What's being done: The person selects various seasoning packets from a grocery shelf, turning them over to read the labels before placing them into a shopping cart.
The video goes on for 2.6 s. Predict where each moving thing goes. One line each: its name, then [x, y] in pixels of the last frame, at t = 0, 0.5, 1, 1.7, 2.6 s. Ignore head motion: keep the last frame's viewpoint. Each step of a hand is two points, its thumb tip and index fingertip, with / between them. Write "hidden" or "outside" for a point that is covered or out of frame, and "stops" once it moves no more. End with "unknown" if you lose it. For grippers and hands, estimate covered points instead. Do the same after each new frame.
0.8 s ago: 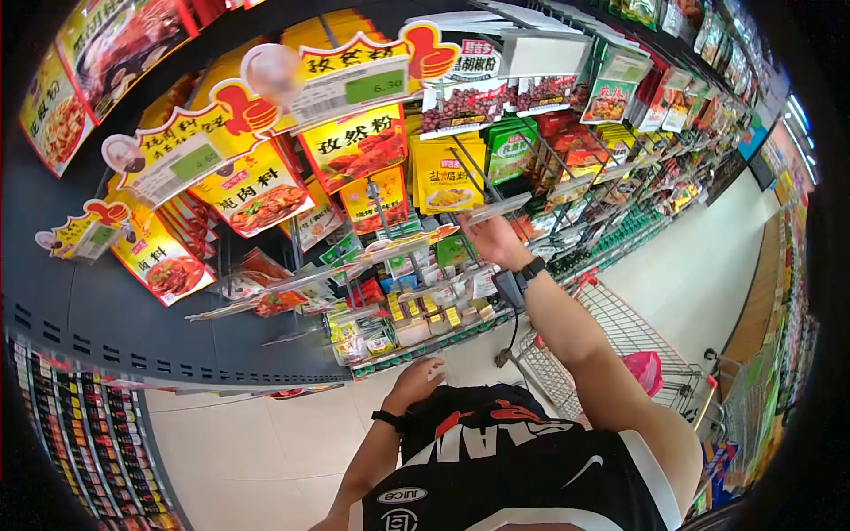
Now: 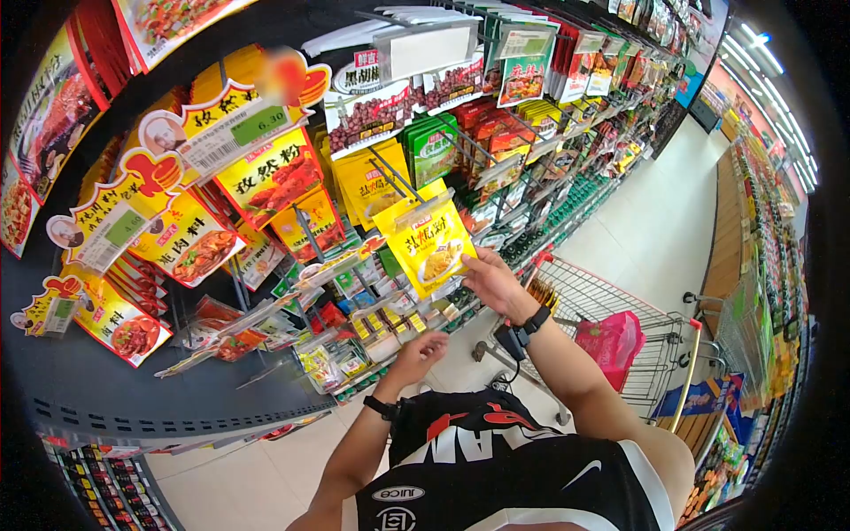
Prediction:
yellow seasoning packet: [428, 240] [459, 314] [476, 316] [562, 305] [582, 318]
left hand: [444, 350]/[446, 339] [449, 345]/[454, 341] [469, 350]/[473, 344] [551, 360]/[548, 331] [582, 339]/[577, 341]
right hand: [465, 256]/[457, 251] [482, 328]/[481, 316] [494, 341]/[495, 326] [548, 323]/[539, 318] [596, 325]/[581, 320]

